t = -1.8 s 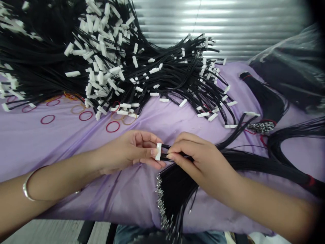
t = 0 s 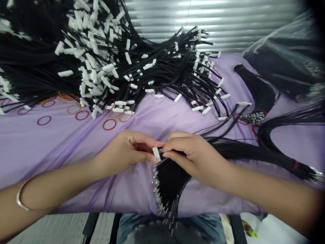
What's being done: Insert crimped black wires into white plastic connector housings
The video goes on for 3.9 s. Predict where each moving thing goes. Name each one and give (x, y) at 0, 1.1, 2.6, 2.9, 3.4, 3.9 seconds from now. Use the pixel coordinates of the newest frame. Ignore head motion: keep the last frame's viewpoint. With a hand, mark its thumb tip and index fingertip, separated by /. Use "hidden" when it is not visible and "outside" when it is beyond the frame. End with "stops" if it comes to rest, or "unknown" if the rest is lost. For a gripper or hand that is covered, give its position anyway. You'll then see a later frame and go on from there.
white connector housing with black wires: (156, 154) (158, 142) (154, 142) stops
crimped black wire: (164, 155) (166, 144) hidden hidden hidden hidden
crimped black wire: hidden hidden (168, 151) (172, 141) stops
left hand: (160, 162)/(166, 146) (164, 151)/(162, 145) (162, 145)/(163, 148) (160, 143)/(160, 144) (160, 145)/(159, 142) (161, 146)/(160, 143)
right hand: (165, 152)/(167, 161) (168, 143)/(164, 148) (175, 150)/(174, 159) (175, 141)/(173, 147) (177, 140)/(175, 146) (176, 141)/(176, 148)

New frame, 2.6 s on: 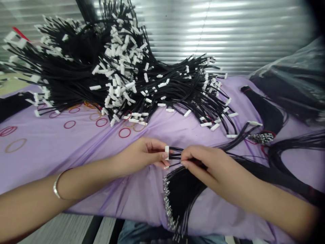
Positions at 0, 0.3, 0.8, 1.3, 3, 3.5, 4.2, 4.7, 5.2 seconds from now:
white connector housing with black wires: (167, 152) (167, 152) (166, 153) (167, 154) (166, 157) (169, 161) (167, 159) (167, 158) (167, 156)
crimped black wire: (180, 163) (183, 153) (183, 151) (183, 153) (182, 157) stops
left hand: (174, 157)/(175, 159) (173, 155)/(172, 155) (172, 156)/(171, 153) (173, 158)/(172, 154) (173, 160)/(172, 157) (170, 165)/(171, 161) (170, 162)/(172, 159) stops
right hand: (186, 163)/(185, 171) (187, 153)/(184, 160) (188, 153)/(186, 158) (188, 154)/(187, 160) (188, 159)/(187, 166) unknown

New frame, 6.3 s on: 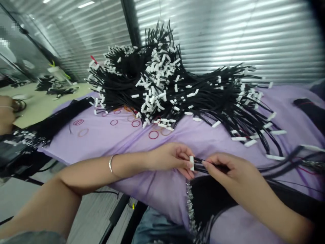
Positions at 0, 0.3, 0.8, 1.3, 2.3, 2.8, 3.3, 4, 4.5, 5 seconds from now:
white connector housing with black wires: (192, 163) (193, 162) (192, 163) (193, 164) (194, 167) (194, 166) (193, 164) (190, 156) stops
left hand: (196, 170)/(195, 164) (196, 169)/(197, 165) (195, 168)/(198, 166) (195, 169)/(198, 168) (200, 173)/(198, 171) (199, 168)/(195, 163) (200, 171)/(194, 165) (195, 157)/(194, 155) (193, 159)/(194, 159) (193, 159)/(194, 159)
right hand: (205, 164)/(204, 171) (207, 167)/(206, 174) (206, 164)/(204, 171) (206, 167)/(205, 173) (201, 168)/(200, 173) (202, 166)/(200, 171) (201, 166)/(199, 172) (207, 178)/(206, 177) (203, 177)/(204, 182) (208, 175)/(207, 181)

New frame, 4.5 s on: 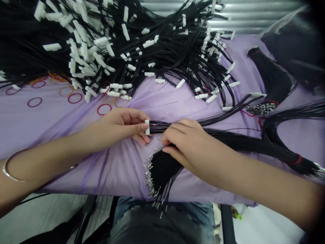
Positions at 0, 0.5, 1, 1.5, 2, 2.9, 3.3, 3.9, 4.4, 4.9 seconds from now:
white connector housing with black wires: (147, 127) (147, 128) (148, 129) (150, 132) (151, 132) (150, 135) (151, 137) (153, 138) (157, 136) (151, 119)
crimped black wire: (162, 148) (160, 142) (165, 137) (165, 134) (167, 131) (161, 133) (163, 134) (159, 135) (164, 134) hidden
left hand: (151, 128)/(153, 128) (151, 128)/(152, 128) (152, 131)/(154, 132) (158, 130)/(159, 134) (156, 133)/(156, 134) (160, 136)/(158, 138) (161, 137)/(156, 139) (162, 139)/(158, 141) (158, 135)/(156, 136) (152, 132)/(158, 115)
right hand: (164, 145)/(165, 149) (167, 142)/(166, 149) (170, 138)/(173, 145) (171, 133)/(173, 140) (169, 134)/(172, 138) (164, 134)/(163, 141) (168, 133)/(166, 140) (165, 132)/(164, 140) (167, 136)/(163, 136) (166, 153)/(164, 156)

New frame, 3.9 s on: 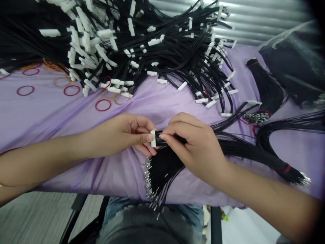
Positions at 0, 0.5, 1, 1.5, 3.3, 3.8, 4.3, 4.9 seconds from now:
white connector housing with black wires: (153, 138) (158, 136) (154, 119) (158, 126) (156, 141) (151, 141) (153, 140) (153, 140)
crimped black wire: hidden hidden (164, 155) (161, 151) hidden hidden (165, 143) (164, 144)
left hand: (163, 140)/(159, 142) (158, 136)/(157, 137) (154, 132)/(162, 116) (160, 132)/(160, 128) (157, 144)/(155, 146) (157, 142)/(157, 143) (161, 141)/(161, 142) (159, 141)/(162, 142)
right hand: (167, 134)/(165, 142) (168, 138)/(164, 137) (165, 154)/(163, 157) (167, 150)/(165, 155) unknown

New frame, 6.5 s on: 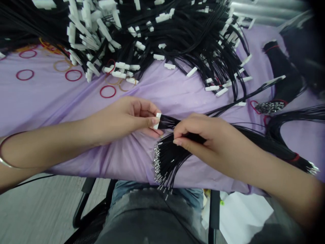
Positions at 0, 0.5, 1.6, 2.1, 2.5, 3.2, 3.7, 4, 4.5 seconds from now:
crimped black wire: (173, 140) (172, 136) (175, 125) (172, 132) (172, 130) (173, 130) (172, 130) (172, 128) (170, 131)
left hand: (164, 121)/(165, 122) (163, 123)/(165, 122) (162, 125)/(165, 122) (163, 126)/(165, 125) (162, 125)/(165, 125) (165, 126)/(164, 125) (165, 126)/(163, 125) (166, 126)/(164, 126) (163, 128)/(163, 127)
right hand: (178, 139)/(175, 142) (176, 137)/(174, 142) (179, 129)/(183, 135) (177, 135)/(178, 140) (178, 132)/(179, 139) (178, 132)/(178, 138) (176, 132)/(176, 137) (177, 129)/(177, 134) (175, 132)/(175, 137)

